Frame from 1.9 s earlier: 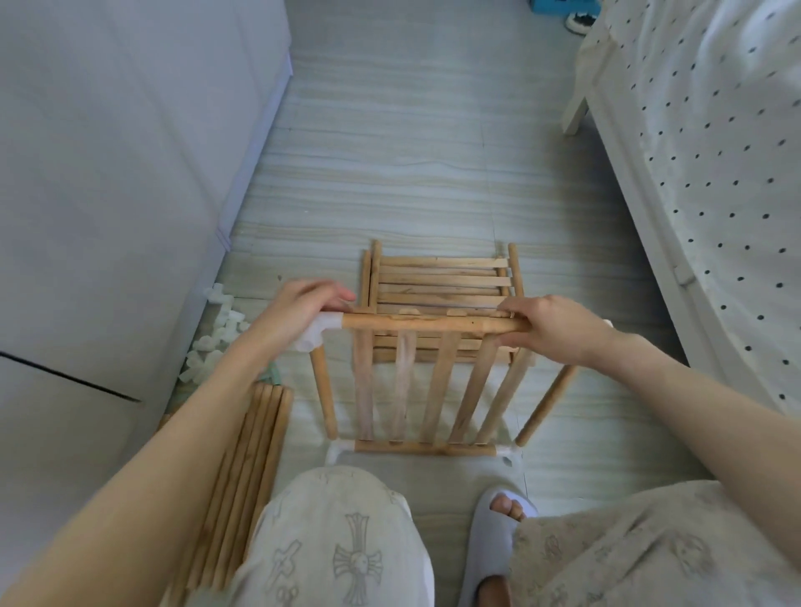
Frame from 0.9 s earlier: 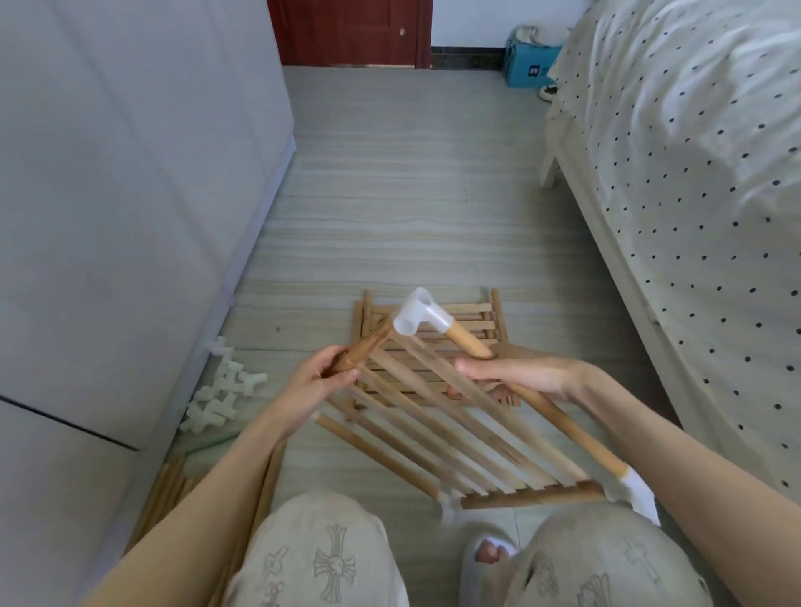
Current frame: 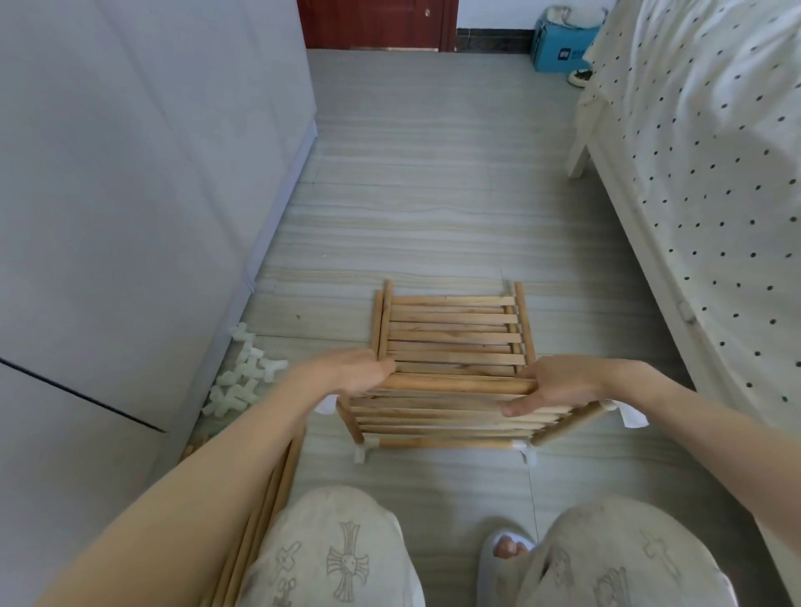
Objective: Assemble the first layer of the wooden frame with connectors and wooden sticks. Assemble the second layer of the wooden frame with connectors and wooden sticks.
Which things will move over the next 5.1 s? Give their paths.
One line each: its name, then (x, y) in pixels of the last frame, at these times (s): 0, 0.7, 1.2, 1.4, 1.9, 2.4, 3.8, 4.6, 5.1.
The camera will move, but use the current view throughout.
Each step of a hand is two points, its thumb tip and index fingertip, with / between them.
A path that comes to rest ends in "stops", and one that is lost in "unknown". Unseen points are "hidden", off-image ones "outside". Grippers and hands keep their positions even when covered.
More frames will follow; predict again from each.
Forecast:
slatted wooden frame with white corner connectors: (451, 413) (460, 418) (468, 423) (467, 422) (472, 417) (464, 406) (455, 473) (441, 420) (443, 418)
left hand: (395, 355)/(374, 385) (391, 349)/(367, 383) (395, 348)/(366, 381) (392, 345)/(369, 381) (346, 330)/(365, 341) (355, 343)/(355, 334) (373, 407)/(374, 389) (377, 382)/(380, 359) (265, 463)/(268, 439)
right hand: (493, 411)/(500, 391) (498, 402)/(532, 398) (534, 415)/(547, 407) (531, 410)/(573, 415) (557, 388)/(567, 364) (567, 369)/(569, 357) (535, 404)/(537, 419) (505, 380)/(512, 372) (341, 442)/(336, 423)

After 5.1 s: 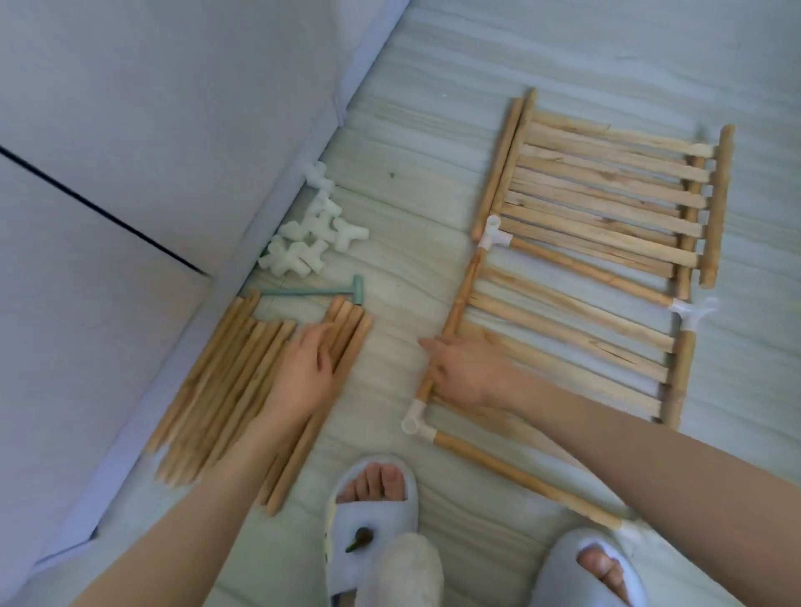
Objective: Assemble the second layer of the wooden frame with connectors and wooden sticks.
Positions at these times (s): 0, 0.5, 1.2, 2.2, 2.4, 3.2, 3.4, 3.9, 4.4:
round wooden stick: hidden hidden (259, 330) (570, 312) (765, 262) outside outside outside outside
round wooden stick: hidden hidden hidden (523, 314) (581, 311) (565, 320) (556, 320) (564, 305) (561, 279)
round wooden stick: hidden hidden hidden (487, 281) (527, 291) (502, 297) (496, 297) (501, 294) (509, 260)
round wooden stick: hidden hidden hidden (482, 280) (521, 292) (496, 297) (489, 297) (492, 294) (494, 266)
left hand: (322, 352)/(331, 323) (238, 361)/(207, 339) (261, 354)/(235, 323) (528, 263)/(520, 258) (550, 260)/(540, 258) (527, 264)/(512, 262) (523, 266)/(506, 264) (521, 264)/(517, 261) (525, 241)/(532, 236)
right hand: (421, 361)/(417, 333) (386, 403)/(376, 355) (388, 405)/(376, 356) (548, 315)/(553, 323) (713, 269)/(715, 276) outside (787, 268)/(793, 276) (769, 273)/(775, 277) (522, 320)/(519, 319)

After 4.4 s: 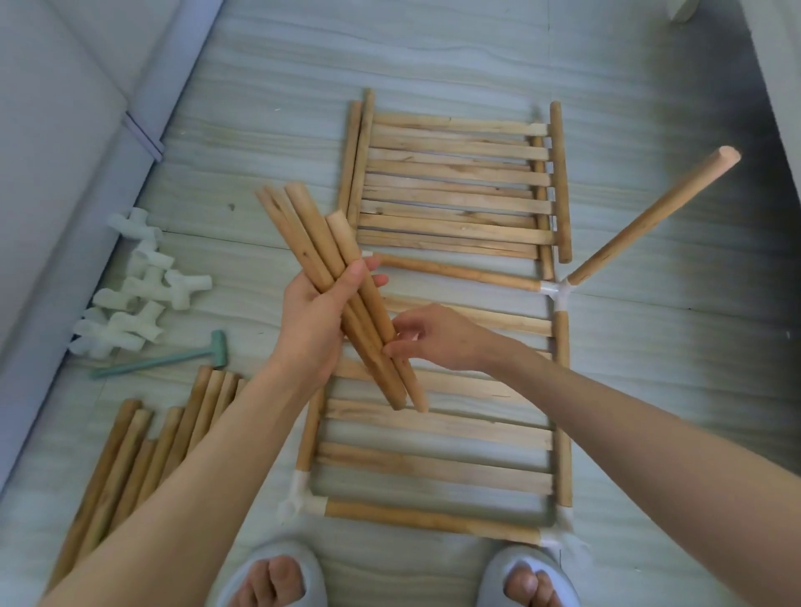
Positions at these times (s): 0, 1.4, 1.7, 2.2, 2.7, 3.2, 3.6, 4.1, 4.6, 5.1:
round wooden stick: (377, 312) (326, 165) (329, 167) (329, 190) stops
round wooden stick: (347, 288) (226, 311) (242, 305) (329, 348) (577, 461) (625, 483) (756, 543) (718, 578) (707, 606) (671, 592)
round wooden stick: (332, 299) (209, 326) (223, 324) (285, 377) (121, 602) (182, 605) (230, 567) (229, 564) (220, 595) (219, 595)
left hand: (357, 264)/(366, 256) (229, 289)/(233, 280) (247, 290)/(252, 273) (328, 317)/(348, 296) (170, 486)/(196, 476) (241, 519)/(247, 521) (276, 543)/(278, 524) (276, 537)/(279, 516) (279, 541)/(284, 565) (278, 546)/(281, 545)
right hand: (385, 348)/(384, 346) (339, 214)/(346, 209) (340, 217)/(348, 207) (373, 438)/(370, 427) (460, 514)/(458, 500) (503, 518)/(503, 503) (619, 543)/(628, 534) (620, 583)/(621, 567) (617, 591)/(616, 578) (591, 564)/(604, 574)

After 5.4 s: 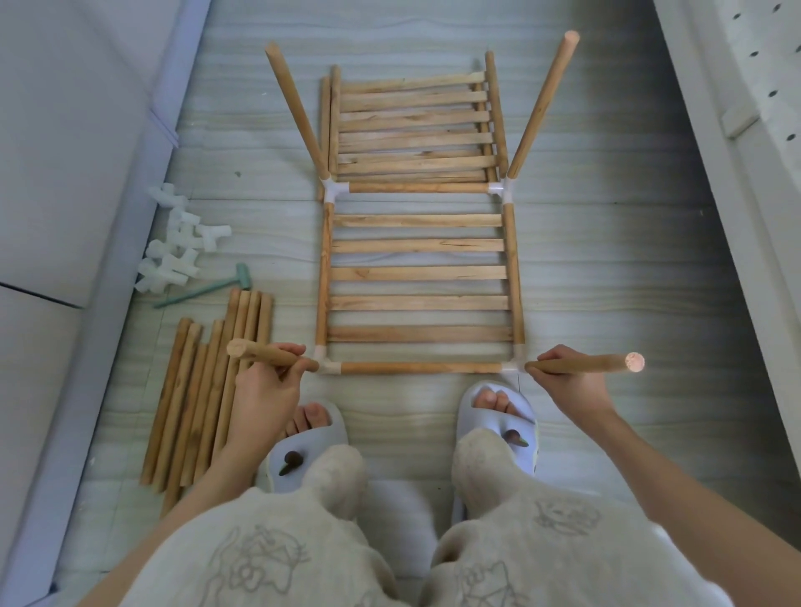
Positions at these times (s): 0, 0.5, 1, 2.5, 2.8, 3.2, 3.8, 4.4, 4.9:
round wooden stick: (584, 364) (591, 360) (592, 309) hidden hidden hidden (575, 310) stops
round wooden stick: (272, 357) (280, 358) (297, 308) (303, 307) stops
white plastic connector: hidden hidden hidden hidden hidden hidden (225, 125) outside outside
left hand: (305, 358)/(309, 354) (306, 368)/(306, 356) (316, 319)/(313, 309) (192, 290)/(188, 261) (184, 272)/(182, 245) (209, 278)/(192, 251) (236, 156)/(214, 81) outside outside
right hand: (531, 368)/(539, 371) (540, 369)/(552, 360) (540, 323)/(541, 320) (338, 281)/(340, 244) (345, 297)/(351, 251) (347, 294)/(351, 250) (272, 114)/(279, 145) outside outside

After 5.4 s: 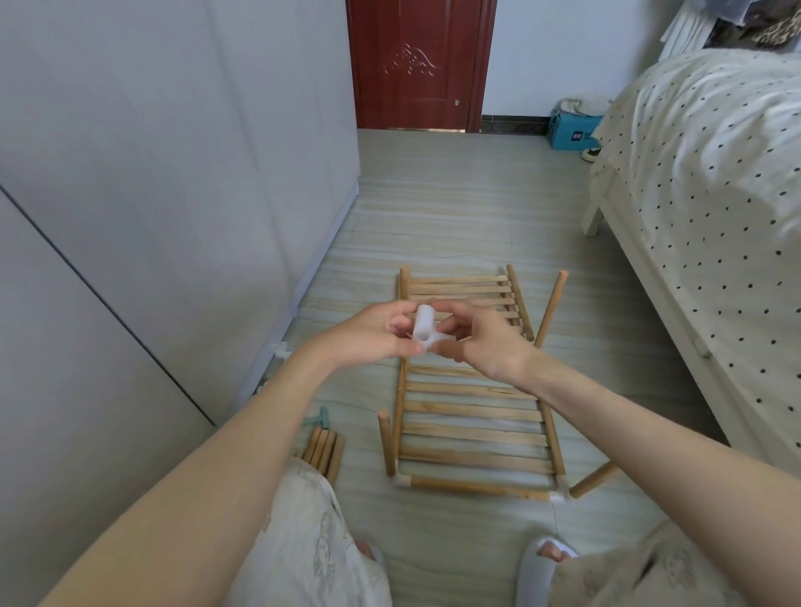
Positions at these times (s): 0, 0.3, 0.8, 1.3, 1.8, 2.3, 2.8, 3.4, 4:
white plastic connector: (428, 328) (406, 334) (394, 355) (389, 397) (393, 406) (389, 406) stops
left hand: (427, 346)/(436, 309) (401, 318)/(411, 335) (402, 356)/(396, 340) (388, 399)/(384, 385) (390, 407)/(389, 394) (388, 405)/(382, 398) (385, 408)/(383, 409) (383, 403)/(388, 416) (385, 390)/(399, 414)
right hand: (429, 347)/(422, 306) (411, 354)/(402, 305) (397, 357)/(403, 355) (394, 407)/(397, 396) (386, 419)/(398, 414) (392, 419)/(393, 413) (393, 419)/(390, 407) (394, 419)/(392, 409) (389, 416)/(397, 425)

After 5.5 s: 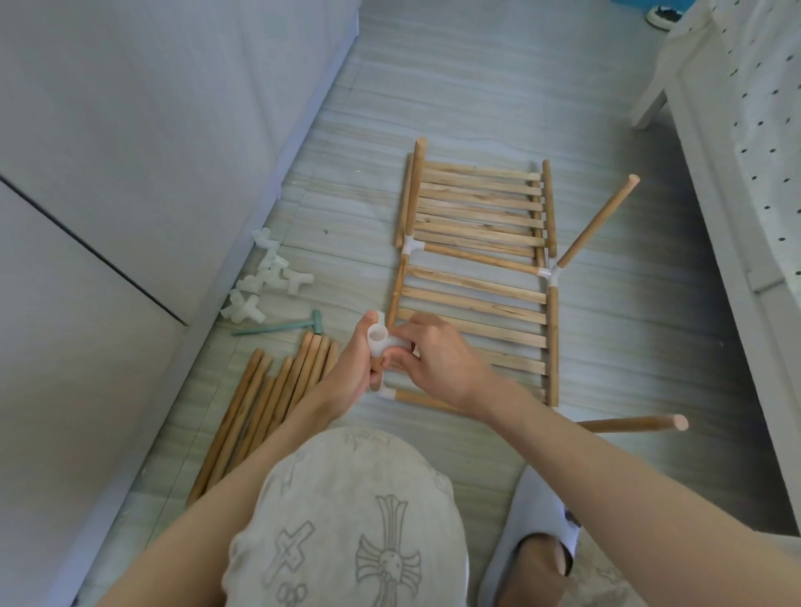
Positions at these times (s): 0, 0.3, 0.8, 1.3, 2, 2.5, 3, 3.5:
slatted wooden panel: (481, 203) (481, 203) (481, 203) (481, 203) (485, 199) (488, 154) (559, 22) (638, 31)
left hand: (373, 309)/(396, 351) (375, 317)/(391, 353) (377, 301)/(401, 334) (483, 209)/(482, 217) (455, 289)/(455, 252) (452, 276)/(453, 250) (511, 174)/(500, 142) (607, 26)/outside
right hand: (390, 346)/(397, 346) (378, 358)/(394, 353) (394, 341)/(396, 321) (539, 262)/(533, 250) (490, 244)/(494, 233) (498, 160)/(507, 161) (577, 54)/(582, 60) (704, 150)/(681, 158)

